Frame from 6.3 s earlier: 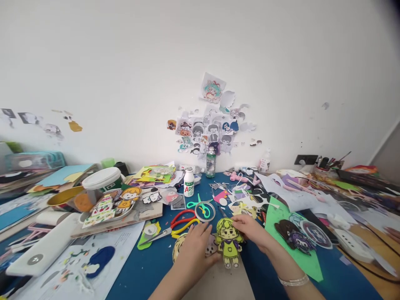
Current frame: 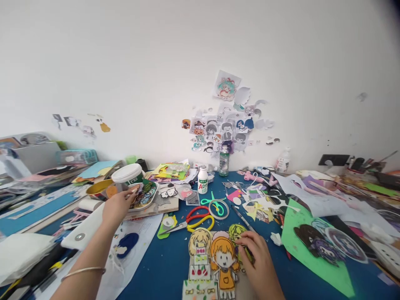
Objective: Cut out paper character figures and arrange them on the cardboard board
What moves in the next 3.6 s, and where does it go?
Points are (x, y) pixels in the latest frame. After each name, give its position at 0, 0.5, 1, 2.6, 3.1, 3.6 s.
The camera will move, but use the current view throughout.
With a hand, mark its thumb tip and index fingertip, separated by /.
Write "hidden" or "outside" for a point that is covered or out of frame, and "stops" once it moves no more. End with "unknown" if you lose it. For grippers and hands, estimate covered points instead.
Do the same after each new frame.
green-haired girl paper cutout: (238, 239) (238, 239) (238, 239) (238, 239) (243, 232) (248, 226)
orange-haired girl paper cutout: (224, 264) (224, 264) (224, 264) (224, 264) (227, 252) (229, 241)
tiered cake paper cutout: (200, 275) (200, 275) (200, 275) (200, 275) (204, 260) (207, 249)
brown bread cutout with white bunny: hidden (135, 190) (146, 191) (248, 283) (250, 269) (252, 257)
blonde girl head paper cutout: (200, 240) (200, 240) (200, 240) (200, 240) (204, 229) (207, 220)
pale pink character paper cutout: (221, 234) (221, 234) (221, 234) (221, 234) (224, 224) (227, 215)
brown cardboard board: (240, 287) (240, 287) (240, 287) (240, 287) (237, 273) (235, 263)
left hand: (136, 193)/(132, 194) (143, 191)/(131, 193) (147, 190)/(139, 186) unknown
right hand: (240, 243)/(236, 247) (247, 240)/(243, 242) (254, 239)/(249, 242) (267, 269)/(256, 277) unknown

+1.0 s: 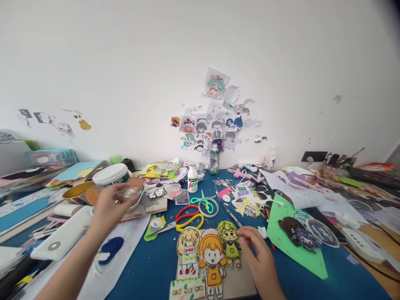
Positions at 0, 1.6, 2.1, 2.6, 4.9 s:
green-haired girl paper cutout: (229, 241) (229, 241) (233, 231) (236, 222) (232, 200)
orange-haired girl paper cutout: (212, 263) (212, 263) (215, 250) (217, 239) (220, 209)
tiered cake paper cutout: (188, 275) (188, 275) (192, 260) (195, 248) (206, 212)
brown bread cutout with white bunny: (130, 193) (235, 277) (237, 264) (239, 252) (235, 219)
blonde girl head paper cutout: (189, 239) (189, 239) (192, 228) (195, 219) (204, 198)
pale pink character paper cutout: (209, 232) (209, 232) (213, 222) (215, 213) hidden
brown cardboard board: (234, 282) (234, 282) (226, 269) (221, 260) (223, 219)
right hand: (240, 234)/(236, 237) (252, 262)/(242, 271) unknown

